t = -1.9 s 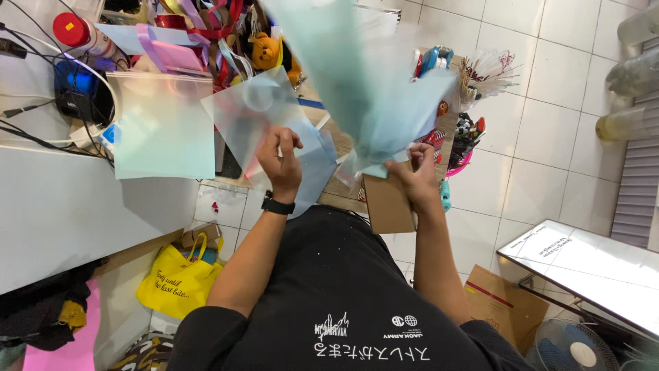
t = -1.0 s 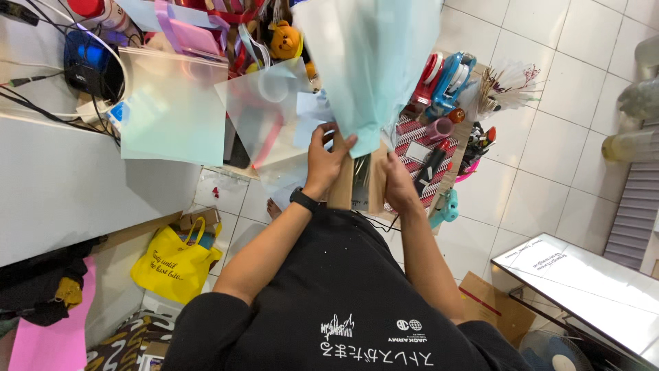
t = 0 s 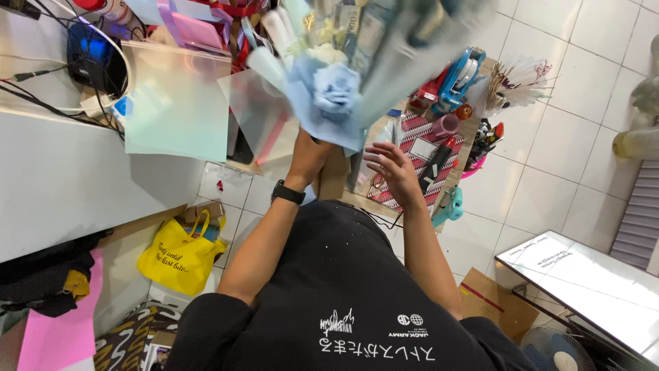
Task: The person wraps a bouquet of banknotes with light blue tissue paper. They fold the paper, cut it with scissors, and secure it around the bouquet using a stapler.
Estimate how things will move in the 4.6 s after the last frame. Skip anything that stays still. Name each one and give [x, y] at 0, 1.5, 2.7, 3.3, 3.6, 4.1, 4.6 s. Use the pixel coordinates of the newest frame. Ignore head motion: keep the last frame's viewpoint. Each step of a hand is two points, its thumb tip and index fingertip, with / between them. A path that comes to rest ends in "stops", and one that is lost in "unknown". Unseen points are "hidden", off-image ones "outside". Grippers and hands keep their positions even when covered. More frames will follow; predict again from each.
banknote bouquet in light blue wrapping: [345, 67] [324, 122] [274, 144] [289, 119] [349, 111] [397, 127] [404, 129]
left hand: [346, 135]/[324, 111] [323, 177]/[285, 153] [300, 208]/[249, 200] [308, 185]/[267, 176] [356, 167]/[318, 164] [398, 182]/[361, 170] [406, 184]/[365, 168]
right hand: [379, 157]/[375, 143] [392, 164]/[394, 163] [420, 108]/[421, 114] [397, 158]/[395, 152] [401, 205]/[409, 173] [401, 186]/[415, 192] [413, 185]/[427, 192]

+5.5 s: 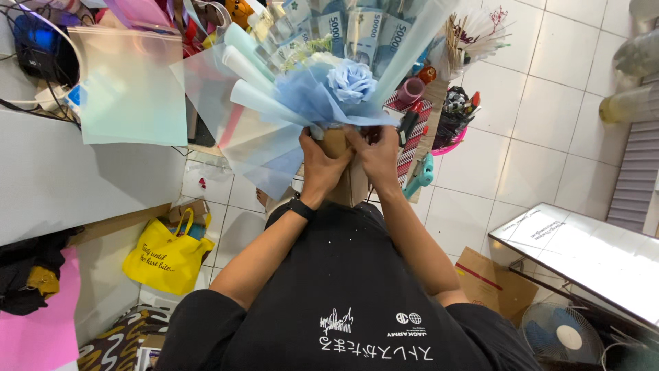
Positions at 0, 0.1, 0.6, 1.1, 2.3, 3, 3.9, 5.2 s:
banknote bouquet in light blue wrapping: [338, 64] [328, 61] [322, 67] [305, 98] [286, 116] [298, 105] [295, 79] [332, 3]
left hand: [354, 145]/[307, 122] [351, 142]/[306, 121] [342, 146]/[300, 125] [319, 174]/[277, 150] [280, 183]/[238, 154] [283, 175]/[248, 147] [282, 153]/[250, 132] [279, 124]/[260, 113]
right hand: [344, 126]/[362, 132] [346, 131]/[364, 126] [349, 141]/[348, 132] [393, 152]/[393, 152] [381, 79]/[382, 68] [399, 96]/[401, 89] [401, 134]/[400, 133] [356, 125]/[355, 126]

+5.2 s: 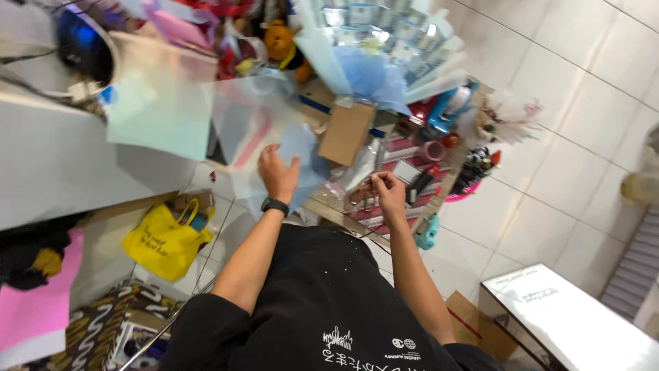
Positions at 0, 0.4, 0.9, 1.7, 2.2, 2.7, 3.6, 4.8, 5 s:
translucent light blue wrapping sheet: [257, 126] [266, 125] [252, 124] [226, 138] [299, 153] [330, 148] [275, 142] [279, 138] [302, 144]
left hand: [296, 158]/[279, 144] [245, 174]/[220, 165] [218, 151]/[221, 153] [223, 157]/[221, 111] [210, 97]/[229, 65] [308, 154]/[302, 143] [280, 146]/[279, 141] [258, 147]/[266, 156] [282, 146]/[286, 160]
right hand: [370, 175]/[369, 175] [335, 170]/[335, 171] [300, 165]/[304, 165] [266, 168]/[287, 126] [310, 178]/[318, 160] [358, 162]/[368, 154] [298, 150]/[329, 116] [359, 193]/[365, 196] [354, 195]/[370, 193]

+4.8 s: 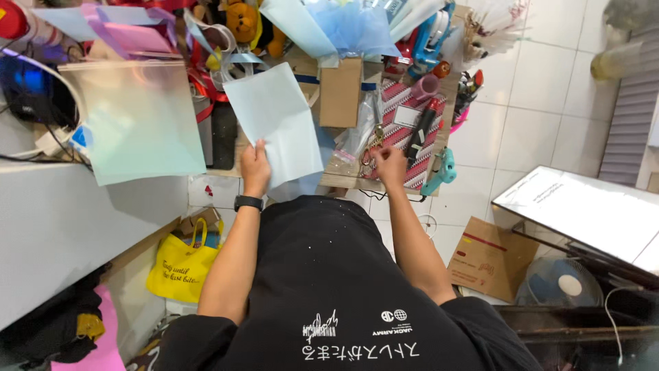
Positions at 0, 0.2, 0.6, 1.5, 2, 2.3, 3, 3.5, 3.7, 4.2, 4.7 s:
translucent light blue wrapping sheet: [276, 124] [302, 121] [277, 56] [259, 45] [331, 106] [286, 114] [242, 80] [317, 137] [321, 94] [324, 116] [312, 139]
gold-handled scissors: [375, 139] [375, 138] [394, 156] [361, 149] [384, 118] [379, 131] hidden hidden hidden hidden [380, 139]
left hand: [258, 140]/[269, 147] [283, 130]/[291, 143] [260, 75]/[273, 91] [238, 81]/[257, 85] [295, 119]/[301, 134] [270, 122]/[262, 126] [260, 115]/[262, 127] [274, 110]/[249, 80] [336, 142]/[305, 99] [323, 113]/[325, 126] [319, 120]/[326, 127]
right hand: [369, 152]/[375, 154] [363, 157]/[378, 149] [388, 158]/[386, 165] [406, 148]/[372, 178] [410, 96]/[378, 122] [364, 131]/[371, 146] [345, 144]/[357, 120] [357, 122]/[358, 115] [353, 122]/[347, 115] [344, 120]/[359, 99] [338, 132]/[340, 96]

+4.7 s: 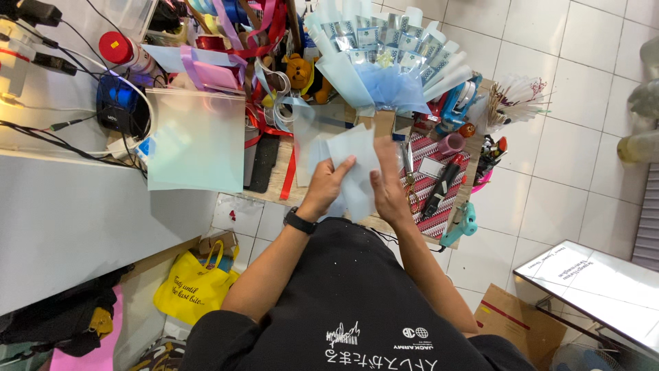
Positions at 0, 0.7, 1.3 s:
translucent light blue wrapping sheet: [348, 170] [368, 178] [354, 172]
right hand: [374, 165]/[377, 137] [396, 156]/[379, 165] [375, 162]/[371, 151]

